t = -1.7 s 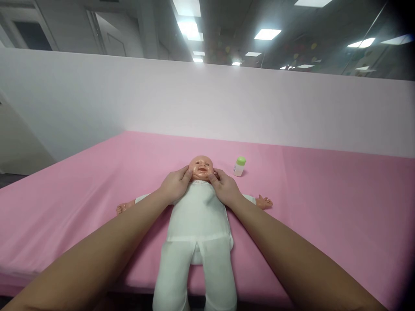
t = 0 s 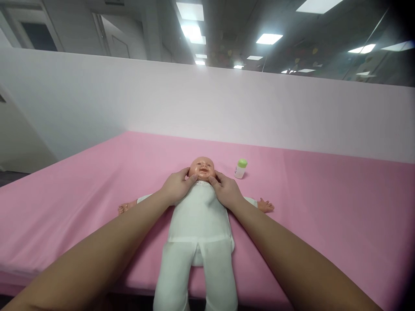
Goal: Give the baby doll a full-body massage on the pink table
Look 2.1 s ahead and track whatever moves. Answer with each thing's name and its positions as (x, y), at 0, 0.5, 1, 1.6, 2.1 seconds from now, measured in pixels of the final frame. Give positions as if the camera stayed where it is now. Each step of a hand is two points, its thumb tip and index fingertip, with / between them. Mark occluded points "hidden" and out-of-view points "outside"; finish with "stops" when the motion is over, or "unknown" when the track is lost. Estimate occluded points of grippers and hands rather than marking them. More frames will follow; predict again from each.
left hand: (198, 174)/(195, 174) (201, 176)/(197, 175) (197, 173)/(196, 174) (203, 179)/(197, 174) (192, 167)/(195, 178)
right hand: (210, 176)/(208, 172) (206, 179)/(209, 177) (211, 175)/(210, 176) (203, 182)/(213, 180) (217, 171)/(212, 181)

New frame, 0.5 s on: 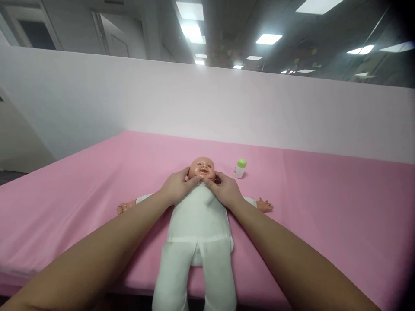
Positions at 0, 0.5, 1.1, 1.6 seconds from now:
left hand: (201, 176)/(197, 174) (196, 173)/(195, 173) (202, 178)/(197, 173) (191, 167)/(195, 178)
right hand: (205, 178)/(209, 177) (210, 175)/(210, 176) (203, 182)/(213, 180) (216, 170)/(212, 181)

